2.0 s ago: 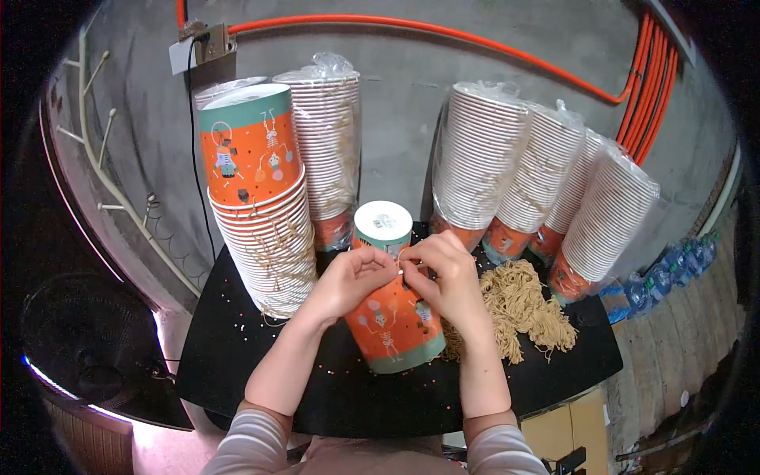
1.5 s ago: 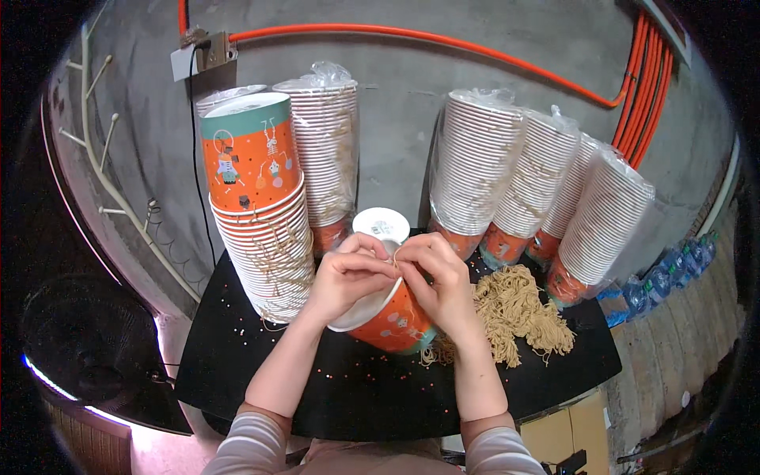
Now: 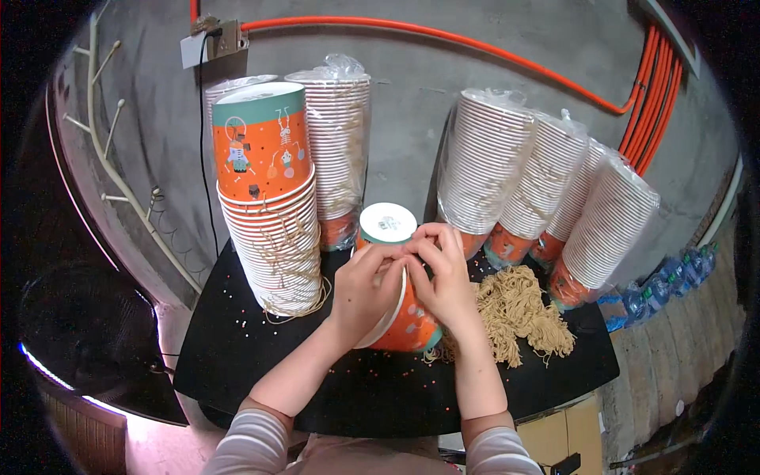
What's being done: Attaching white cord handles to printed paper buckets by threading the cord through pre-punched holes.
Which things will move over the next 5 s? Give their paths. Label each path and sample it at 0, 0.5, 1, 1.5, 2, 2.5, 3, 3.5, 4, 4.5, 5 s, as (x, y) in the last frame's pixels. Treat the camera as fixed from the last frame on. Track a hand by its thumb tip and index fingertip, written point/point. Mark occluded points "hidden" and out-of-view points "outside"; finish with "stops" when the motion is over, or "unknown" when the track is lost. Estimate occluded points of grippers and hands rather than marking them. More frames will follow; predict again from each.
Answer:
orange and teal printed paper bucket: (400, 318) (375, 343) (371, 332) (365, 336) (364, 343) (358, 358) (352, 363) stops
thin tan cord: (394, 273) (381, 281) (378, 280) (363, 286) (357, 292) (340, 307) (335, 313) stops
left hand: (404, 261)/(401, 253) (380, 277)/(373, 275) (370, 278)/(372, 276) (356, 280)/(362, 279) (354, 287)/(357, 282) (335, 303)/(339, 309) (332, 299)/(336, 305) (334, 298)/(339, 308) (334, 302)/(339, 309) stops
right hand: (409, 258)/(410, 249) (386, 280)/(387, 274) (382, 279)/(385, 278) (369, 283)/(372, 281) (360, 288)/(361, 289) (346, 311)/(347, 303) (342, 312)/(346, 304) (341, 310)/(346, 306) (339, 313)/(343, 299) (343, 314)/(344, 304) (344, 308)/(344, 301)

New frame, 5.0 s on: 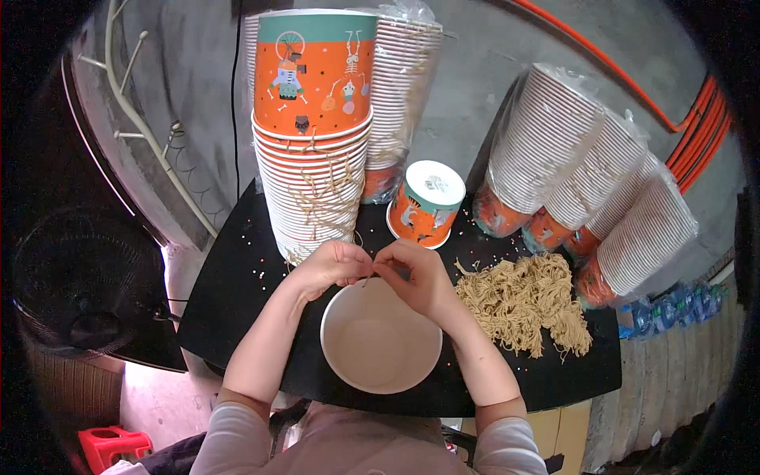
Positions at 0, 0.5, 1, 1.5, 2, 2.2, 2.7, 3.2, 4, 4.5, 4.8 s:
left hand: (366, 267)/(373, 270) (363, 271)/(369, 272) (363, 275)/(370, 268) (370, 267)/(372, 261) (369, 267)/(372, 261) (370, 267)/(371, 262) (373, 270)/(374, 264) (376, 274)/(378, 268) (374, 266)/(376, 264) (366, 257)/(373, 259) (357, 247)/(371, 244)

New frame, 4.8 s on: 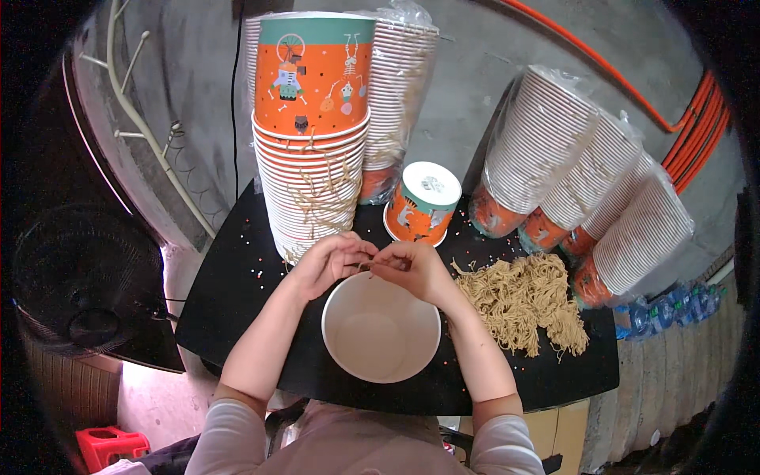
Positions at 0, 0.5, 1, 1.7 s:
orange and teal printed paper bucket: (381, 327) (388, 321) (391, 318) (404, 313)
thin tan cord: (368, 265) (385, 264) (376, 264) hidden
left hand: (355, 246)/(369, 243) (379, 263)/(382, 262) (369, 243)/(373, 238) (384, 248)/(382, 244)
right hand: (376, 272)/(376, 265) (391, 253)/(391, 252) (383, 258)/(381, 258) (378, 265)/(382, 264)

